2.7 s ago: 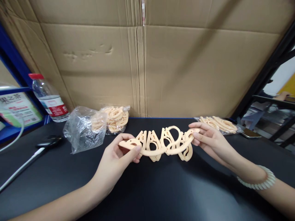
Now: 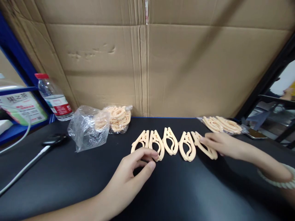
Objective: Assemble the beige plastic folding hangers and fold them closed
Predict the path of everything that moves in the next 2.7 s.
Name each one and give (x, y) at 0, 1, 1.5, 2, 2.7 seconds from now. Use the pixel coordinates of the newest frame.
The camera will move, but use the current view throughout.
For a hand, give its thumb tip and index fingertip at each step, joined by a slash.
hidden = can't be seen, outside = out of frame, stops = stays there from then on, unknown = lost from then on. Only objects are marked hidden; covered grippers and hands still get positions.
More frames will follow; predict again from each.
beige folding hanger: (204, 145) (189, 130) (186, 125) stops
beige folding hanger: (140, 142) (140, 128) (142, 124) stops
beige folding hanger: (157, 144) (154, 129) (154, 125) stops
beige folding hanger: (170, 141) (163, 124) (162, 122) stops
beige folding hanger: (187, 147) (175, 127) (173, 125) stops
empty clear plastic bag: (88, 128) (88, 128) (88, 128) (98, 119) (159, 170)
left hand: (156, 162)/(160, 161) (160, 152)/(158, 134) (141, 142)/(143, 136) (118, 127)/(133, 115) (150, 154)/(161, 143)
right hand: (199, 136)/(211, 147) (165, 145)/(164, 129) (175, 146)/(172, 143) (178, 146)/(174, 145) (182, 138)/(176, 134)

